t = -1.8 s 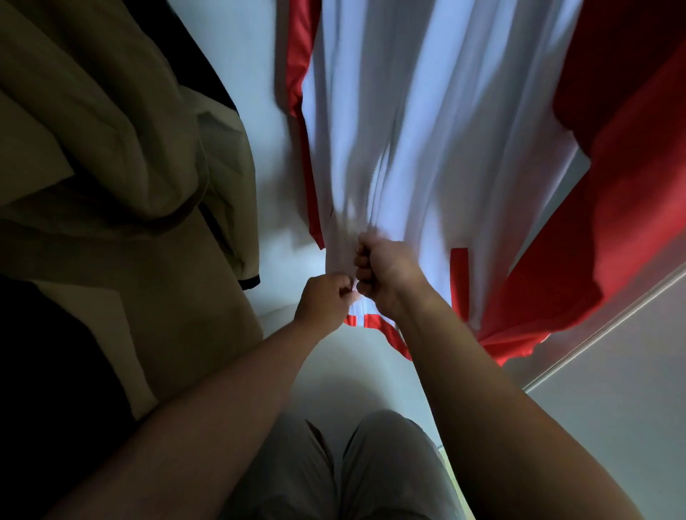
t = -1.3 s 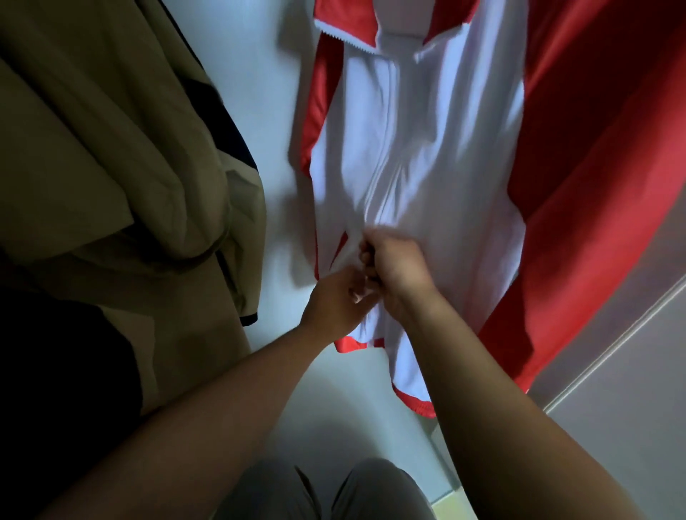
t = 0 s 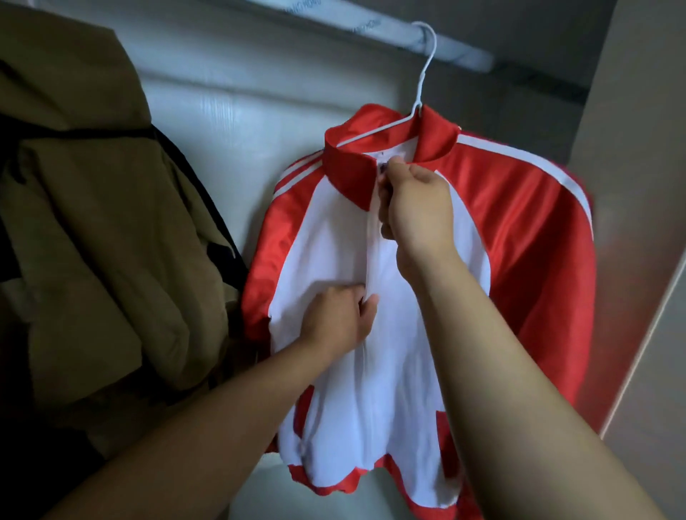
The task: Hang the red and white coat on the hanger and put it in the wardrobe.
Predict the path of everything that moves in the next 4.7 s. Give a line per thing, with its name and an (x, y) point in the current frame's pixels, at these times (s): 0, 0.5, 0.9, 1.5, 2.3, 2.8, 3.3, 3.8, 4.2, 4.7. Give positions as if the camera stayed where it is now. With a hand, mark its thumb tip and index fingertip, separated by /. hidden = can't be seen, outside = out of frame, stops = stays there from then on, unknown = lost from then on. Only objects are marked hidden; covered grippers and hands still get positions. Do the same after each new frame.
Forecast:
red and white zip jacket: (397, 300) (413, 312) (403, 306) (382, 270) (357, 265) (361, 268) (355, 278) (349, 283) (349, 285) (365, 283)
white wire hanger: (418, 97) (418, 97) (416, 101) (415, 103) (412, 109) (409, 110) (402, 110) (396, 109) stops
left hand: (376, 293)/(353, 315) (350, 219)/(338, 240) (306, 174)/(307, 165) (266, 156)/(275, 166) (267, 122)/(267, 161) (265, 115)/(264, 145) (289, 122)/(293, 134) (275, 106)/(261, 141) (259, 123)/(258, 142) (260, 140)/(271, 173)
right hand: (391, 160)/(384, 187) (423, 141)/(399, 185) (525, 188)/(530, 145) (482, 148)/(471, 139) (461, 154)/(456, 176) (481, 169)/(471, 182) (506, 217)/(490, 231) (480, 262)/(484, 269) (461, 182)/(490, 155) (453, 142)/(450, 161)

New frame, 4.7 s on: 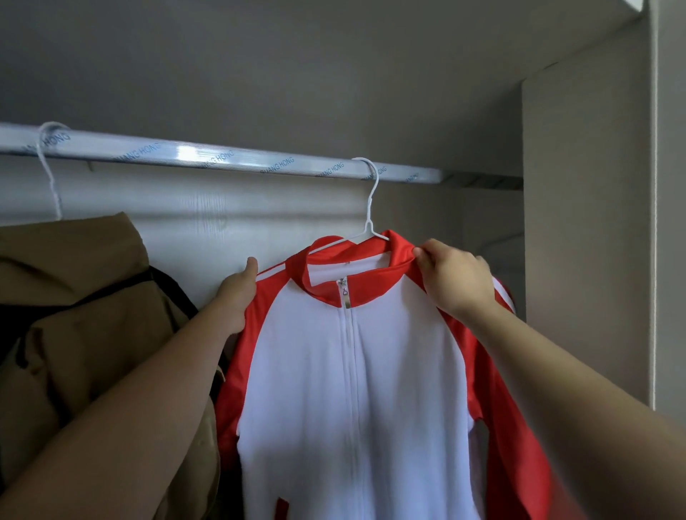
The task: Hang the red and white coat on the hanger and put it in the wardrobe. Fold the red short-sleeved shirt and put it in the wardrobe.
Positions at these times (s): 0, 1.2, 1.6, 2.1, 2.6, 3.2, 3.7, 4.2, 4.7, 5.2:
red and white zip jacket: (364, 391) (393, 427) (363, 417) (317, 331) hidden hidden hidden hidden hidden hidden
white wire hanger: (369, 218) (364, 205) (292, 199) hidden hidden hidden hidden hidden hidden hidden
left hand: (251, 259)/(262, 285) (359, 213)/(363, 225) (290, 219)/(304, 213) (309, 180)/(297, 188) unknown
right hand: (422, 246)/(423, 259) (432, 268)/(443, 281) (359, 282)/(364, 283) (400, 233)/(410, 265) unknown

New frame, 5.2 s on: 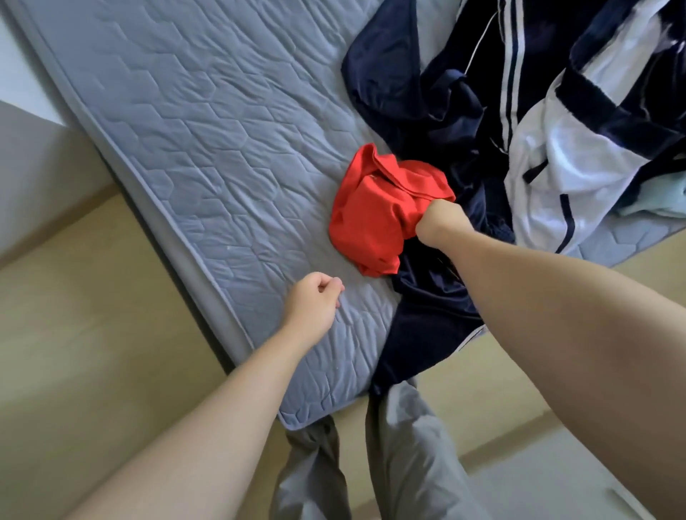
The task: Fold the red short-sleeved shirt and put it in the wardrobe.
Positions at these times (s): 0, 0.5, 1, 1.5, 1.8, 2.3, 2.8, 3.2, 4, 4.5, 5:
red short-sleeved polo shirt: (384, 209) (309, 290) (167, 392) (86, 348) outside outside outside (0, 451) (23, 338) outside (223, 367)
left hand: (333, 282)/(340, 293) (250, 303)/(262, 320) (45, 490)/(79, 402) unknown
right hand: (427, 225)/(428, 229) (319, 279)/(321, 314) outside outside unknown

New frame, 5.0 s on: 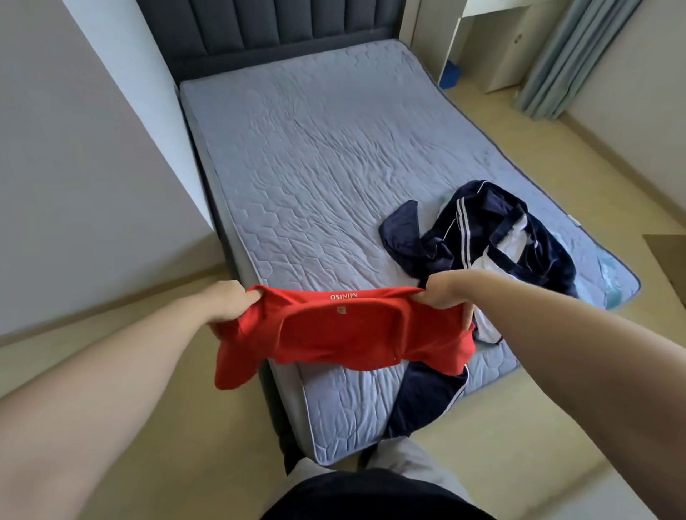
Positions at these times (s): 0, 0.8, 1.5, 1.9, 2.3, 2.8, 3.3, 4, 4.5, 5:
red short-sleeved polo shirt: (345, 330) (349, 349) (336, 320) (337, 320) (337, 321) (338, 322) (340, 324) (337, 324) (337, 323) (331, 313)
left hand: (260, 291)/(238, 316) (283, 299)/(270, 316) (268, 297)/(259, 292) (275, 299)/(269, 301) (269, 302)/(265, 299) (260, 300)/(260, 306) (305, 297)/(298, 290) (284, 276)/(282, 251) (278, 269)/(273, 266) (274, 293)/(269, 282)
right hand: (409, 295)/(436, 297) (375, 282)/(388, 291) (377, 264)/(385, 259) (372, 272)/(376, 272) (378, 267)/(387, 264) (381, 266)/(382, 273) (357, 283)/(354, 268) (356, 262)/(345, 238) (359, 250)/(358, 246) (366, 269)/(362, 262)

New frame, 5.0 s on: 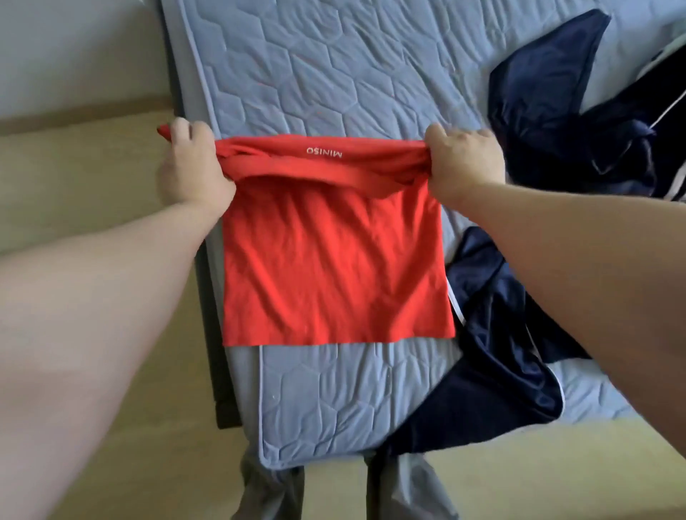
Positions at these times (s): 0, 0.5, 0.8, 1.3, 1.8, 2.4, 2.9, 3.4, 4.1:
red short-sleeved polo shirt: (334, 247) (330, 269) (333, 272) (336, 273) (334, 264) (335, 256) (329, 293) (333, 308) (340, 296)
left hand: (216, 174)/(207, 147) (234, 337)/(230, 313) (243, 371)/(246, 332) (222, 223)/(211, 231) (202, 188)/(204, 198) (258, 210)/(263, 180) (224, 264)/(232, 254) (245, 349)/(252, 329) (299, 293)/(284, 257)
right hand: (442, 166)/(437, 146) (435, 315)/(428, 304) (437, 350)/(431, 326) (442, 210)/(454, 223) (455, 176)/(454, 187) (401, 206)/(406, 166) (426, 255)/(424, 246) (407, 336)/(405, 323) (380, 279)/(394, 251)

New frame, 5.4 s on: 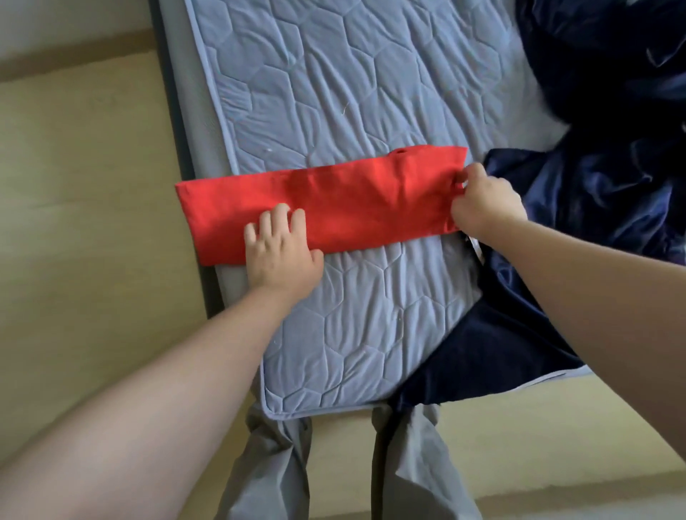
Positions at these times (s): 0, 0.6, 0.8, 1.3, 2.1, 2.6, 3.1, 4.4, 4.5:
red short-sleeved polo shirt: (332, 206) (347, 203) (335, 200) (248, 212) (5, 243) hidden hidden hidden hidden
left hand: (310, 257)/(298, 224) (348, 206)/(324, 176) (342, 203)/(328, 174) (138, 189)/(197, 204) outside unknown
right hand: (461, 200)/(466, 184) (444, 136)/(449, 162) (366, 134)/(386, 163) (170, 194)/(187, 198) (41, 151)/(127, 196) unknown

